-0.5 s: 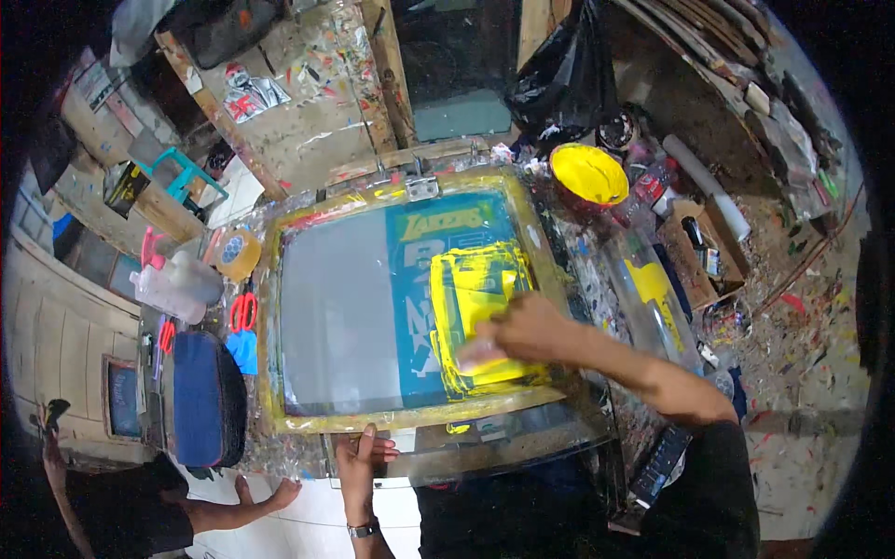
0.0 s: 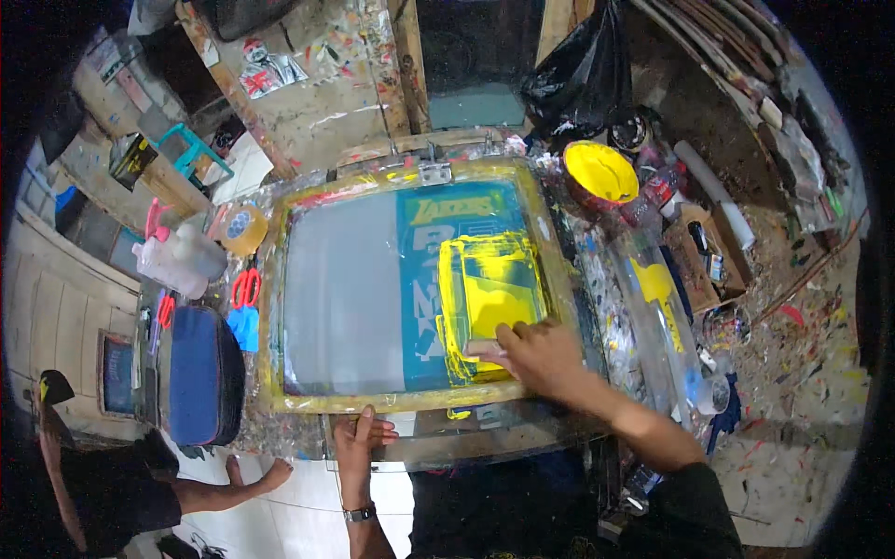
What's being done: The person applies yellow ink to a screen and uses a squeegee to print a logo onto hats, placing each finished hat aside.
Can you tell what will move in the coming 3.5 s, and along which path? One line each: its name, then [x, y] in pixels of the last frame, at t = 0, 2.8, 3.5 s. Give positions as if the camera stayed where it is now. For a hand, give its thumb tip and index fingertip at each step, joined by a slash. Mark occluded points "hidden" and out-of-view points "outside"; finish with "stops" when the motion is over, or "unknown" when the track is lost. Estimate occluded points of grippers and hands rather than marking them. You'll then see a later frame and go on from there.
wooden screen printing frame: [408, 289] [392, 118] [399, 282]
plain navy hat brim panel: [196, 375] [505, 319] hidden
left hand: [370, 407]/[371, 415] [468, 390]/[466, 346] [389, 396]/[377, 392]
right hand: [502, 344]/[505, 326] outside [487, 345]/[509, 321]

